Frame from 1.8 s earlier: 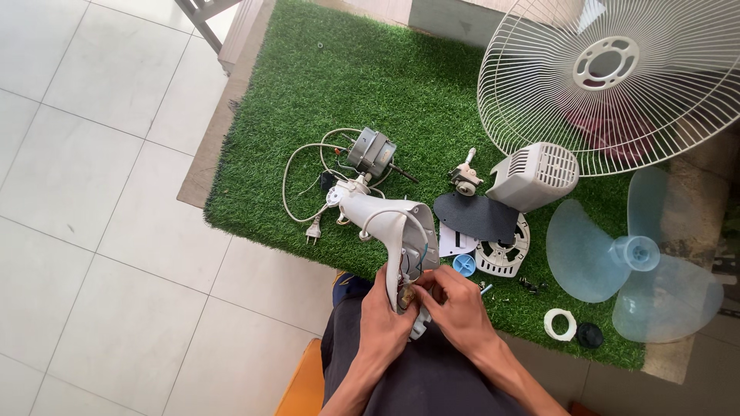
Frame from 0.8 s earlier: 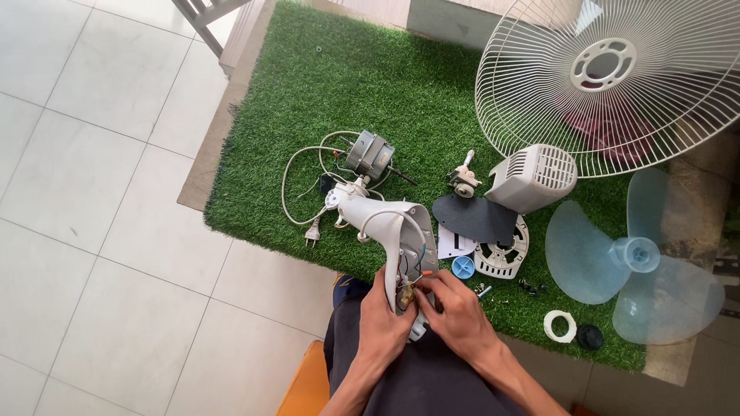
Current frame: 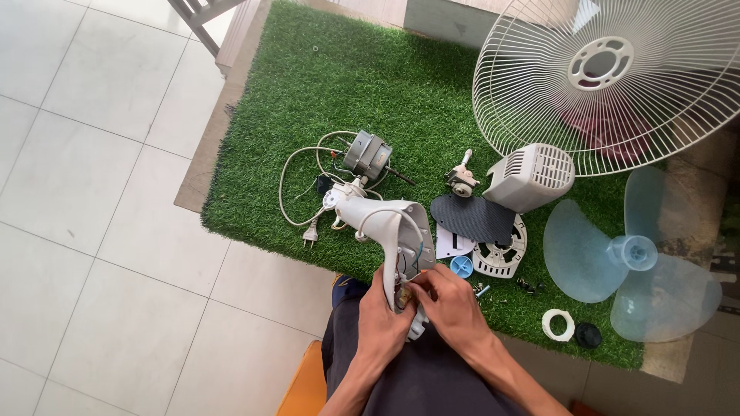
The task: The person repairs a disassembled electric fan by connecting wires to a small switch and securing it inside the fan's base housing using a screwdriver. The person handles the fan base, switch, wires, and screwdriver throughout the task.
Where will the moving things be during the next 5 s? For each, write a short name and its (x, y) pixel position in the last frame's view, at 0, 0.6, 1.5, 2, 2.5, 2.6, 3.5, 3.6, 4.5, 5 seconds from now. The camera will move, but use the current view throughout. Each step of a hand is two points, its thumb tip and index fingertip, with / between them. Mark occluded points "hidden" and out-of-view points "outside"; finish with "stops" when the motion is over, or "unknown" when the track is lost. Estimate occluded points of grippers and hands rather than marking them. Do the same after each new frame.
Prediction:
white plastic fan base housing: (399, 246) (366, 258) (368, 251) (376, 247) stops
small yellowish wired switch: (402, 297) (379, 276) (384, 269) (396, 273) stops
small metal screw: hidden (448, 271) (417, 287) (408, 283) stops
left hand: (414, 294)/(399, 268) (387, 282)/(375, 255) (391, 273)/(378, 248) (403, 275)/(387, 255) stops
right hand: (412, 289)/(415, 280) (451, 282)/(449, 271) (422, 300)/(420, 288) (419, 294)/(412, 283) (414, 286)/(417, 283) (416, 287)/(418, 280) (413, 297)/(418, 284) stops

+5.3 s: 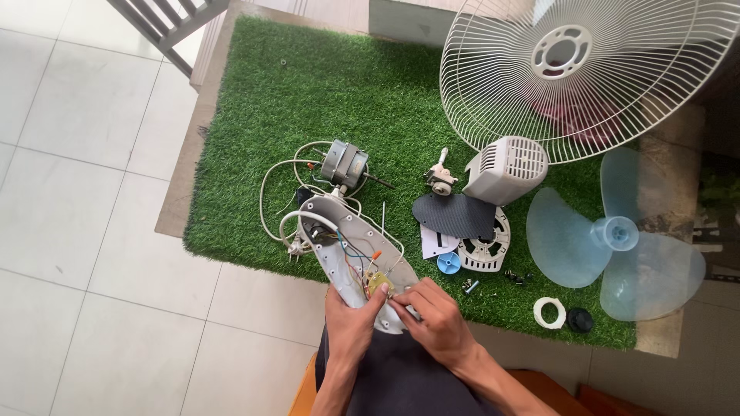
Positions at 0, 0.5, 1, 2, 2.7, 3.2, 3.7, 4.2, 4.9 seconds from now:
white plastic fan base housing: (356, 258) (349, 271) (332, 255) (312, 198) (321, 199) stops
small yellowish wired switch: (378, 284) (372, 294) (353, 273) (328, 221) stops
green-handled screwdriver: (383, 220) (383, 220) (391, 246) (355, 266) (357, 254) (326, 225) (311, 204) (331, 218) (330, 211)
left hand: (384, 286)/(367, 269) (377, 295)/(361, 281) (359, 274)/(343, 256) (331, 224)/(319, 203) stops
right hand: (392, 305)/(397, 299) (386, 316)/(397, 305) (390, 276)/(397, 254) (414, 311)/(423, 286) (409, 301)/(420, 280) (395, 285)/(406, 258) (394, 280)/(395, 256) (395, 283)/(409, 249) (400, 276)/(406, 252)

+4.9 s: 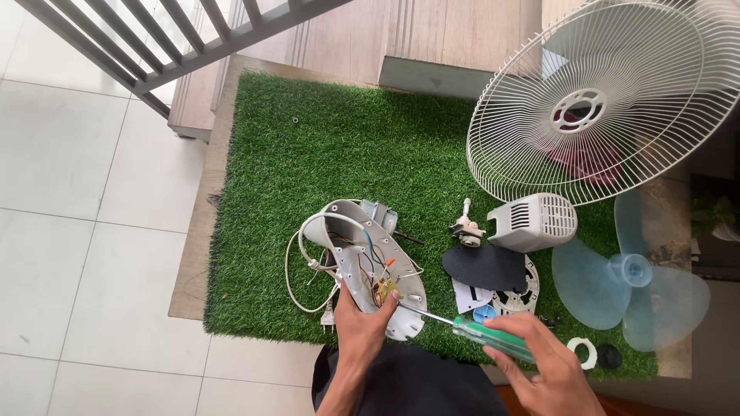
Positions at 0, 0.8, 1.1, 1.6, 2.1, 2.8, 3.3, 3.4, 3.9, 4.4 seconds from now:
white plastic fan base housing: (371, 265) (374, 265) (374, 263) (370, 265) (379, 267) (383, 266) (389, 267) (388, 266) (402, 265) (401, 265)
small yellowish wired switch: (386, 289) (389, 289) (390, 287) (386, 289) (393, 290) (398, 293) (400, 294) (398, 295) (407, 296) (407, 295)
green-handled screwdriver: (464, 327) (465, 328) (465, 324) (462, 331) (468, 340) (467, 340) (480, 336) (497, 332) (479, 329) (481, 328)
left hand: (395, 293)/(370, 269) (398, 294)/(375, 269) (399, 292)/(375, 269) (395, 293)/(372, 271) (401, 295)/(377, 268) (407, 298)/(384, 274) (408, 299)/(384, 269) (407, 298)/(382, 266) (419, 296)/(397, 270) (418, 296)/(398, 270)
right hand: (490, 353)/(490, 325) (485, 356)/(490, 314) (492, 352)/(486, 318) (489, 363)/(473, 325) (484, 367)/(486, 322) (480, 364)/(481, 334) (492, 351)/(492, 330) (514, 355)/(510, 326) (489, 348)/(492, 317) (492, 349)/(497, 318)

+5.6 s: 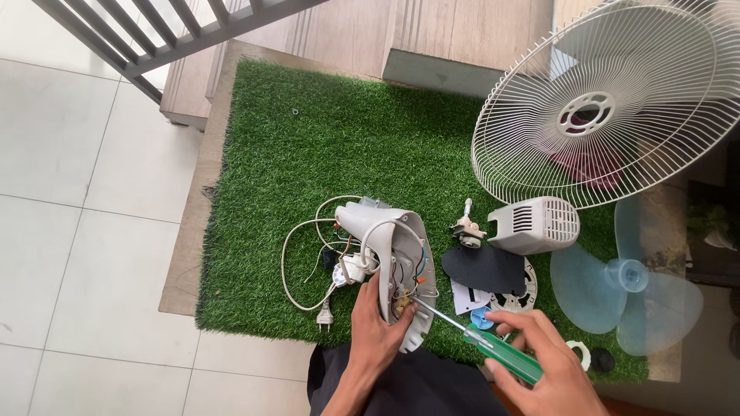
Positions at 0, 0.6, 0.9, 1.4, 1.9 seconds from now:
green-handled screwdriver: (474, 336) (462, 323) (465, 322) (465, 319) (468, 326)
right hand: (488, 362)/(489, 316) (482, 339)/(485, 315) (490, 345)/(494, 318) (485, 337)/(492, 322) (488, 347)/(493, 328)

